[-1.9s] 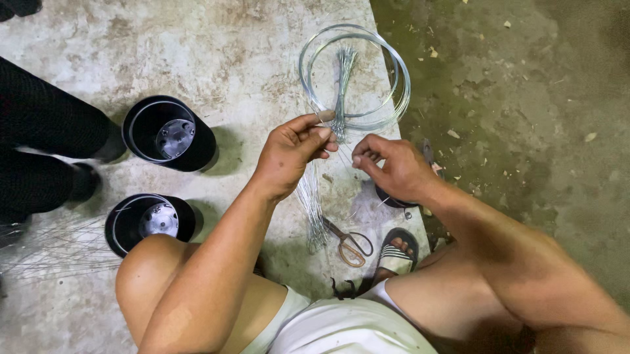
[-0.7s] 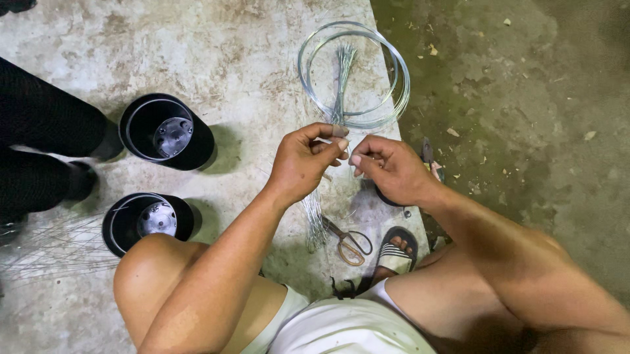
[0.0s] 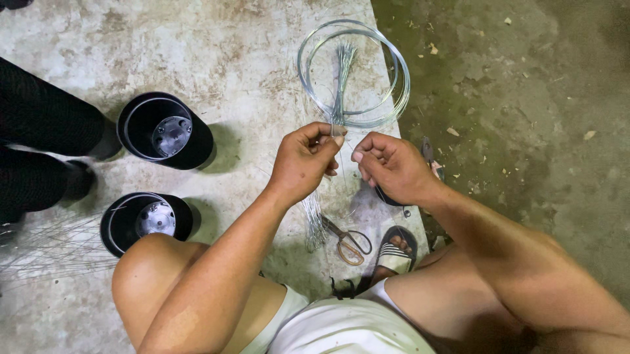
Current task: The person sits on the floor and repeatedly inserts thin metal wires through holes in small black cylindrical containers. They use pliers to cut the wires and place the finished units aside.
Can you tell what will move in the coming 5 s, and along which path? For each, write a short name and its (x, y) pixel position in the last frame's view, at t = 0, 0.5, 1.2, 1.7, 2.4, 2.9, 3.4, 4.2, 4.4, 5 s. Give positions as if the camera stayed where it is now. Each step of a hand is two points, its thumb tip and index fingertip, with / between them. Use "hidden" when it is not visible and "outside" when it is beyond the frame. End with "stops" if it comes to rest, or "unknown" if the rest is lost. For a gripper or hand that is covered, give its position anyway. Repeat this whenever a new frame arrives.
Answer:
black plastic pot: (159, 128) (159, 128) (159, 128) (159, 128) (163, 126) (162, 123) (305, 140) (368, 168) (364, 167) (354, 159)
thin wire hanger with hook: (340, 153) (337, 143) (293, 122) (383, 87) (383, 59) (390, 49) (424, 44) (292, 94) (286, 95) (325, 59)
left hand: (342, 140)/(346, 134) (335, 141)/(335, 124) (260, 74)/(277, 79) (214, 93)/(203, 89) (199, 136)/(192, 144) (193, 132)/(189, 141) (300, 128)/(288, 127) (348, 159)/(353, 150) (347, 157)/(352, 149) (350, 160)/(348, 147)
right hand: (357, 157)/(356, 161) (357, 157)/(357, 161) (359, 188)/(357, 185) (384, 146)/(379, 146) (399, 130)/(393, 127) (396, 127)/(391, 124) (405, 117)/(403, 111) (385, 140)/(388, 132) (377, 146)/(380, 139) (372, 147)/(375, 140)

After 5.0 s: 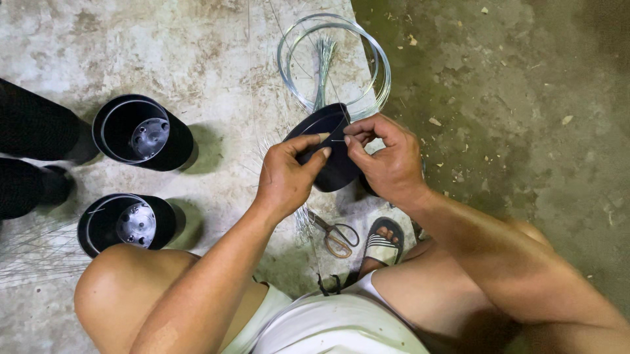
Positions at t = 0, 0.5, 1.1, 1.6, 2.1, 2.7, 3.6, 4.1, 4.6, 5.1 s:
black plastic pot: (328, 150) (324, 150) (334, 159) (330, 158) (327, 157) (332, 179) (323, 154) (319, 159) (330, 190) (326, 180)
thin wire hanger with hook: (295, 49) (292, 56) (243, 106) (212, 145) (213, 139) (223, 110) (227, 106) (319, 67) (330, 82) (321, 83)
left hand: (327, 152)/(326, 139) (330, 153)/(329, 138) (332, 149)/(326, 134) (335, 152)/(330, 138) (334, 152)/(330, 142) (331, 147)/(330, 148) (332, 174)/(331, 169) (333, 166)/(327, 160) (337, 173)/(337, 157) (326, 149)/(326, 155)
right hand: (348, 138)/(350, 131) (351, 139)/(352, 132) (347, 135)/(345, 125) (343, 136)/(342, 127) (343, 144)/(341, 137) (345, 158)/(346, 139) (341, 173)/(343, 169) (341, 174)/(340, 158) (342, 163)/(340, 164) (340, 169)/(337, 170)

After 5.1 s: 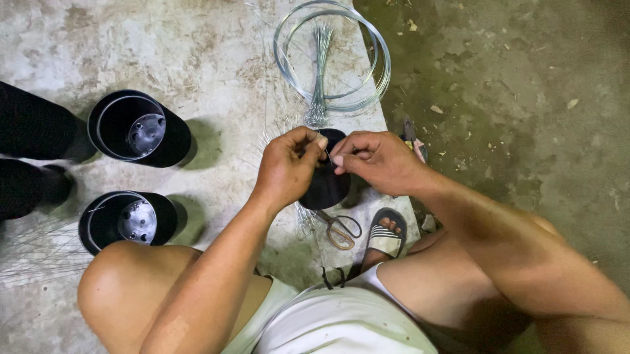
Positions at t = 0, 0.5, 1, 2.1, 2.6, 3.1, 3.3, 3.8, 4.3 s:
black plastic pot: (325, 173) (329, 179) (320, 186) (320, 177) (311, 175) stops
thin wire hanger with hook: (317, 74) (321, 74) (321, 71) (320, 55) (300, 43) (292, 47) (287, 44) (278, 40) (273, 43)
left hand: (324, 142)/(325, 147) (334, 148)/(330, 148) (334, 142)/(327, 143) (321, 130)/(317, 132) (294, 113)/(295, 115) (251, 99)/(265, 121) (242, 97)/(264, 124) stops
right hand: (339, 161)/(336, 163) (331, 163)/(340, 157) (337, 174)/(334, 172) (375, 108)/(388, 94) (400, 96)/(399, 89) (386, 125)/(384, 125) (375, 127)/(370, 125) (368, 138)/(362, 133) (368, 136)/(363, 131)

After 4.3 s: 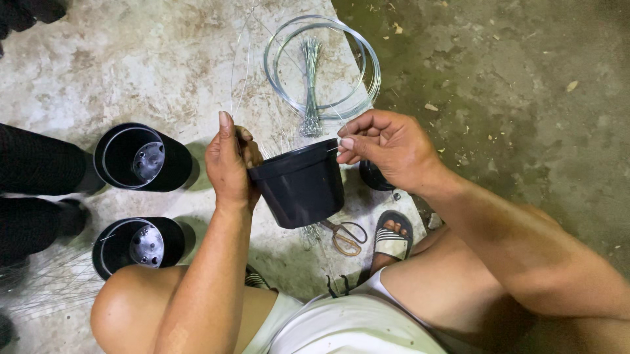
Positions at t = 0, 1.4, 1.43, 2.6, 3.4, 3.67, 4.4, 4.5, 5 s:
black plastic pot: (298, 184) (314, 172) (314, 172) (300, 167) (299, 187) (303, 166) (318, 131) (318, 131) (319, 136)
thin wire hanger with hook: (246, 64) (233, 66) (233, 66) (236, 66) (264, 66) (262, 66) (313, 61) (313, 61) (310, 66)
left hand: (220, 117)/(246, 140) (240, 132)/(261, 161) (240, 132)/(261, 161) (256, 129)/(258, 154) (237, 126)/(253, 153) (245, 117)/(249, 120) (335, 165)/(334, 156) (334, 165)/(332, 156) (335, 165)/(326, 159)
right hand: (349, 140)/(343, 136) (349, 126)/(348, 123) (349, 126)/(348, 124) (347, 150)/(346, 153) (348, 180)/(342, 173) (346, 175)/(346, 167) (346, 161)/(349, 152) stops

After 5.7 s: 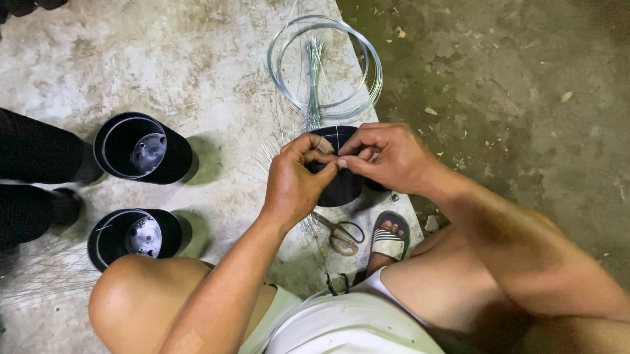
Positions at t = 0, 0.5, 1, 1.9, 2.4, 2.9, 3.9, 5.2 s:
black plastic pot: (335, 167) (337, 181) (333, 180) (339, 202) (340, 185) (322, 165) (318, 145) (239, 192)
thin wire hanger with hook: (305, 69) (299, 78) (268, 89) (275, 95) (266, 89) (246, 117) (272, 133) (127, 189)
left hand: (342, 161)/(330, 154) (339, 166)/(340, 151) (331, 154)/(332, 161) (341, 161)/(338, 163) (335, 154)/(331, 156) (219, 95)/(203, 75) (261, 118)/(255, 102) (132, 169)/(116, 153)
right hand: (345, 160)/(345, 155) (345, 167)/(344, 161) (343, 172)/(341, 164) (337, 176)/(343, 171) (342, 181)/(342, 180) (340, 188)/(339, 182) (342, 174)/(339, 170) (270, 217)/(263, 212)

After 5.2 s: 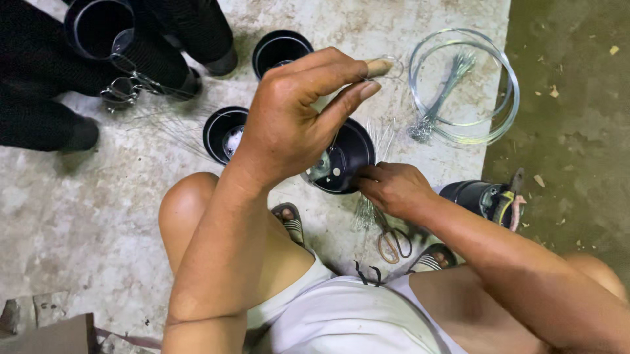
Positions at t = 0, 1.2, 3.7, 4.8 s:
black plastic pot: (341, 156) (241, 138) (274, 150) (274, 150)
thin wire hanger with hook: (356, 103) (154, 98) hidden hidden
left hand: (373, 90)/(376, 69) (152, 85)/(144, 76) unknown
right hand: (364, 193)/(359, 185) (254, 170)/(254, 152) (493, 216)/(544, 216) (402, 228)/(403, 221)

